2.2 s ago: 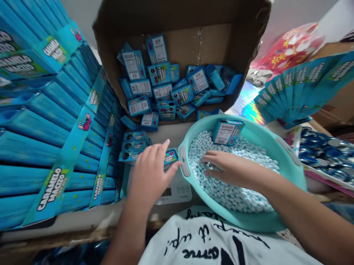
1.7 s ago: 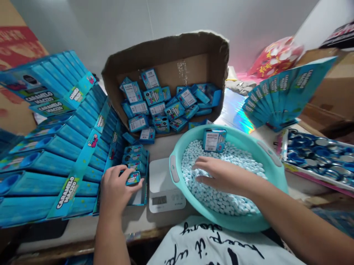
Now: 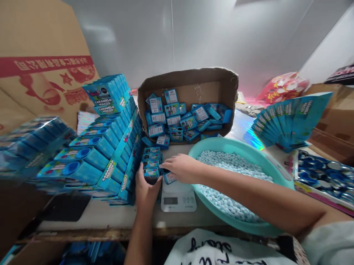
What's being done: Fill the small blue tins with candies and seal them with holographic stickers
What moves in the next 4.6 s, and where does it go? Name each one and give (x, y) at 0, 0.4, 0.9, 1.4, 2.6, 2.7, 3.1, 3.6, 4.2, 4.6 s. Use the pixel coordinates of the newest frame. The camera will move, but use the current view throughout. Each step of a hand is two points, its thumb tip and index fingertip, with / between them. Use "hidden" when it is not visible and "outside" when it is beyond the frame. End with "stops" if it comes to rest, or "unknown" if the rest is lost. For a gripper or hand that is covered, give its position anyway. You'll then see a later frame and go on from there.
small blue candy tin: (170, 176) (172, 171) (172, 171) (172, 171) (166, 168) (169, 169) (171, 170) (171, 170) (170, 170) (197, 147)
left hand: (160, 175)/(140, 163) (159, 174)/(144, 163) (160, 173)/(145, 163) (166, 177)/(153, 163) (165, 177)/(155, 165) (167, 177)/(160, 166) (151, 178)/(148, 169) (142, 178)/(145, 174) (172, 179)/(158, 166) (207, 155)/(192, 143)
right hand: (169, 177)/(160, 169) (201, 182)/(202, 178) (212, 188)/(209, 192) (211, 183)/(210, 186) (214, 192)/(212, 189) (216, 195)/(211, 190) (219, 194)/(207, 191) (214, 191)/(208, 189) (211, 185)/(207, 173) (209, 167)/(206, 161)

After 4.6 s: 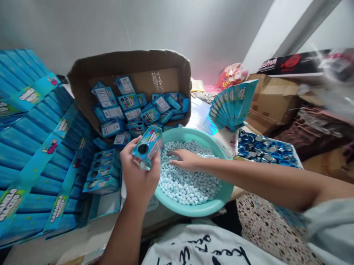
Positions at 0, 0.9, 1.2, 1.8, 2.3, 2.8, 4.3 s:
small blue candy tin: (147, 146) (169, 147) (174, 152) (171, 156) (172, 155) (171, 156) (123, 161)
handful of pale blue candies: hidden (180, 156) (183, 138) (174, 139) (173, 140) (174, 141) hidden
left hand: (156, 154)/(139, 144) (171, 153)/(167, 140) (175, 158)/(175, 144) (176, 157)/(176, 145) (176, 156)/(176, 145) (176, 156)/(177, 144) (130, 163)/(119, 165)
right hand: (169, 161)/(168, 155) (172, 161)/(172, 162) (178, 126)/(177, 133) (172, 127)/(170, 132) (173, 128)/(172, 136) (174, 125)/(169, 137) (175, 171)/(173, 167)

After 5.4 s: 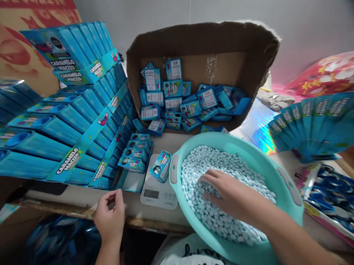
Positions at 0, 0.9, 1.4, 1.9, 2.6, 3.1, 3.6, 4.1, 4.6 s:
small blue candy tin: (161, 166) (161, 166) (164, 165) (180, 159) (194, 151) (195, 150) (160, 157) (152, 168) (154, 170)
left hand: (120, 191)/(116, 192) (137, 194)/(133, 188) (167, 182)/(156, 160) (174, 176)/(188, 163) (194, 164)/(215, 160) (194, 160)/(213, 158) (165, 171)/(158, 159) (158, 180)/(146, 161) (130, 205)/(129, 200)

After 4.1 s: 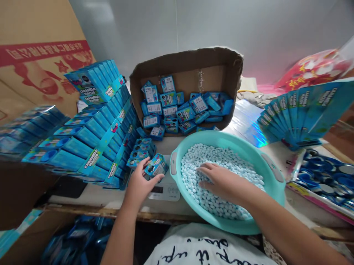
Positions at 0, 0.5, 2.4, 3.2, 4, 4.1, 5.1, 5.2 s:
small blue candy tin: (156, 166) (158, 168) (186, 152) (161, 161) (162, 164) (162, 164) (158, 159) (155, 143)
left hand: (161, 174)/(150, 159) (139, 199)/(138, 195) (187, 162)/(195, 154) (165, 163)/(154, 157) (139, 196)/(137, 194) (140, 197)/(137, 195) (160, 163)/(157, 154) (166, 157)/(171, 145)
right hand: (200, 182)/(197, 172) (202, 181)/(200, 179) unknown

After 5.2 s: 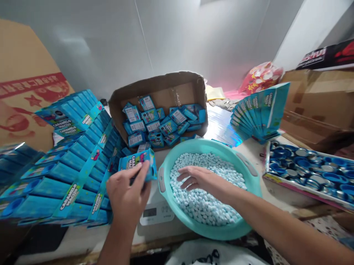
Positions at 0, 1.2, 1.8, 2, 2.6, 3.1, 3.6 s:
small blue candy tin: (138, 166) (140, 178) (149, 185) (149, 185) (149, 185) (150, 186) (126, 200)
left hand: (151, 178)/(153, 165) (143, 185)/(136, 175) (127, 230)/(125, 225) (125, 231)/(126, 228) (125, 228)/(125, 226) (156, 186)/(148, 175) (134, 194)/(130, 192)
right hand: (186, 168)/(179, 173) (188, 175)/(185, 172) (193, 191)/(190, 189) (195, 187)/(193, 190) (192, 183)/(189, 186) (186, 179)/(185, 181) (186, 180)/(188, 184)

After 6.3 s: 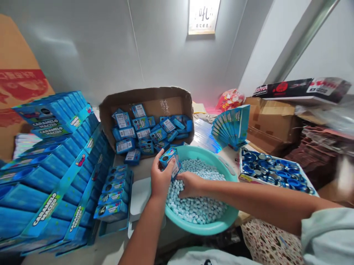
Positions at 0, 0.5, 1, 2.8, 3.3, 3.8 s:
small blue candy tin: (170, 162) (176, 168) (181, 172) (178, 176) (178, 169) (176, 171)
handful of pale blue candies: (179, 185) (188, 160) (183, 160) hidden hidden hidden
left hand: (173, 160)/(163, 152) (183, 170)/(179, 160) (189, 177)/(187, 170) (186, 179)/(187, 175) (180, 171)/(172, 154) (177, 173)/(175, 156)
right hand: (179, 198)/(173, 185) (179, 167)/(180, 163) (178, 151)/(182, 151) (174, 168)/(174, 172) (182, 158)/(186, 161) (180, 155)/(177, 155)

